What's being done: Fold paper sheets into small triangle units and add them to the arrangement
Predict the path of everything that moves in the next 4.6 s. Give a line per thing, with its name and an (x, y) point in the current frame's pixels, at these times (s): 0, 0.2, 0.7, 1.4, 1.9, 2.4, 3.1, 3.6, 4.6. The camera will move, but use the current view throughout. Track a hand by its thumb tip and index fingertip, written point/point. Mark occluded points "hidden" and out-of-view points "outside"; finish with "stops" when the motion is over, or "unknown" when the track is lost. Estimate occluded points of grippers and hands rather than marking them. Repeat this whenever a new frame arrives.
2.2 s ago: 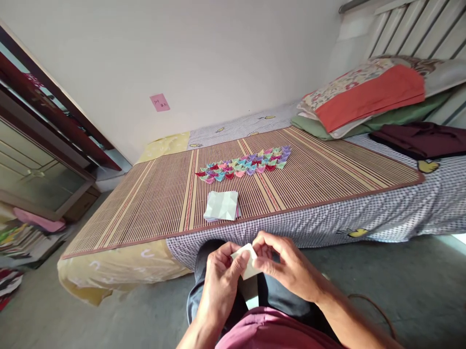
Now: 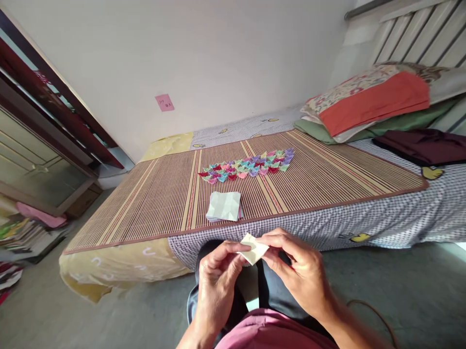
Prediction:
left hand: (246, 251)/(249, 250) (249, 255)/(253, 249) (251, 257)/(257, 258) (255, 251)/(252, 252) (252, 254)/(255, 258) (261, 255)/(253, 255) (257, 253)/(260, 265) (254, 248)/(252, 261) (252, 246)/(252, 259)
right hand: (262, 248)/(254, 246) (265, 250)/(259, 256) (262, 251)/(265, 260) (265, 247)/(271, 259) (264, 246)/(270, 260) (261, 243)/(260, 253) (258, 244)/(261, 257) (255, 253)/(262, 269) (260, 253)/(270, 272)

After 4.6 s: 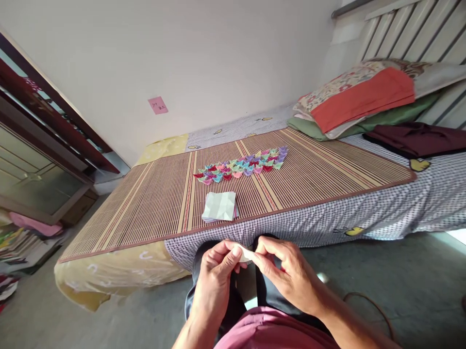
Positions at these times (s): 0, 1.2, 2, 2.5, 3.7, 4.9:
pale yellow folded origami paper: (245, 255) (253, 255) (242, 254) (248, 254) (256, 256) (247, 248)
left hand: (244, 245)/(245, 258) (250, 248)/(248, 256) (247, 252)/(247, 254) (261, 258)/(249, 245) (258, 252)/(252, 267) (246, 256)/(244, 248)
right hand: (252, 252)/(263, 270) (256, 254)/(254, 257) (256, 253)/(240, 247) (249, 244)/(251, 257) (249, 241)/(260, 259) (251, 254)/(249, 253)

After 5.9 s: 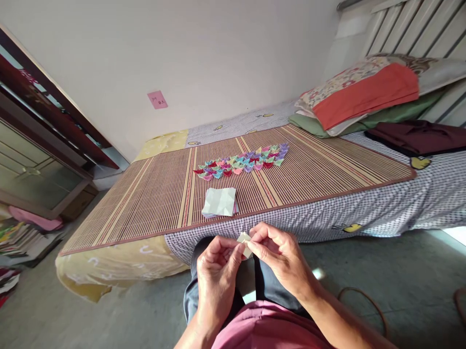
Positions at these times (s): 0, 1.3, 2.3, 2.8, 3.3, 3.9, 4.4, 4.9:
pale yellow folded origami paper: (245, 243) (245, 244) (246, 238) (247, 240) (246, 236) stops
left hand: (244, 244)/(241, 253) (247, 240)/(243, 254) (252, 241)/(246, 249) (247, 240)/(249, 243) (243, 241)/(241, 237) (242, 238)/(239, 244) (243, 232)/(239, 232) (244, 235)/(242, 243)
right hand: (249, 241)/(254, 250) (244, 239)/(251, 257) (249, 240)/(260, 252) (255, 239)/(255, 248) (251, 240)/(249, 244) (247, 237)/(251, 244) (247, 234)/(255, 239) (243, 237)/(247, 245)

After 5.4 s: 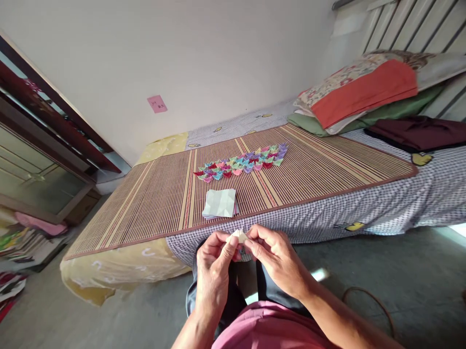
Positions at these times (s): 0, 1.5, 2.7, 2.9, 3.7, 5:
pale yellow folded origami paper: (239, 238) (235, 220) (220, 180) (222, 182) (218, 177) (221, 175)
left hand: (236, 236)/(237, 247) (235, 218)/(235, 231) (218, 175)/(220, 180) (220, 179)/(221, 182) (219, 175)/(219, 176) (220, 174)/(224, 177)
right hand: (241, 240)/(246, 254) (237, 222)/(246, 231) (223, 179)/(226, 185) (222, 177)/(227, 186) (221, 173)/(222, 179) (224, 175)/(223, 179)

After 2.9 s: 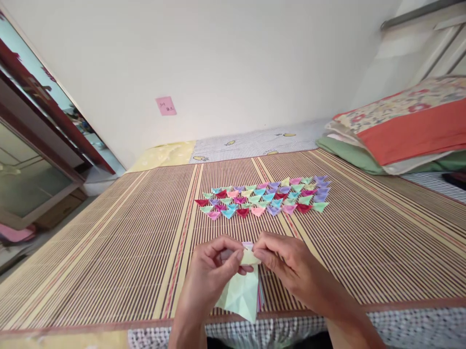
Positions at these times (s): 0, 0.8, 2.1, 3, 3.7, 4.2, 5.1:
pale yellow folded origami paper: (249, 257) (244, 250) (249, 243) (247, 246) (245, 248) (247, 245) (247, 240)
left hand: (247, 251)/(246, 255) (247, 246)/(247, 247) (248, 242)/(255, 249) (241, 247)/(242, 245) (233, 248)/(246, 254) (245, 250)/(254, 256) (240, 243)/(249, 245)
right hand: (252, 248)/(260, 268) (251, 244)/(254, 258) (255, 246)/(254, 256) (259, 245)/(258, 259) (254, 248)/(254, 263) (256, 246)/(252, 254) (258, 244)/(258, 255)

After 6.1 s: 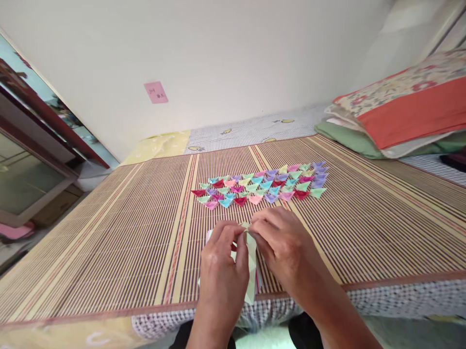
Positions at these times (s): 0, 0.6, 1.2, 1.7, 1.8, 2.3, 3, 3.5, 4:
left hand: (241, 233)/(251, 239) (242, 233)/(252, 239) (244, 233)/(251, 228) (247, 225)/(251, 219) (248, 223)/(255, 222) (240, 227)/(247, 219) (237, 214)/(254, 220) (233, 211)/(250, 222) (238, 221)/(246, 215)
right hand: (256, 225)/(251, 240) (257, 232)/(252, 241) (257, 232)/(251, 240) (255, 230)/(249, 232) (254, 231)/(247, 233) (250, 236)/(245, 246) (244, 231)/(239, 233) (248, 228)/(241, 229) (251, 226)/(251, 234)

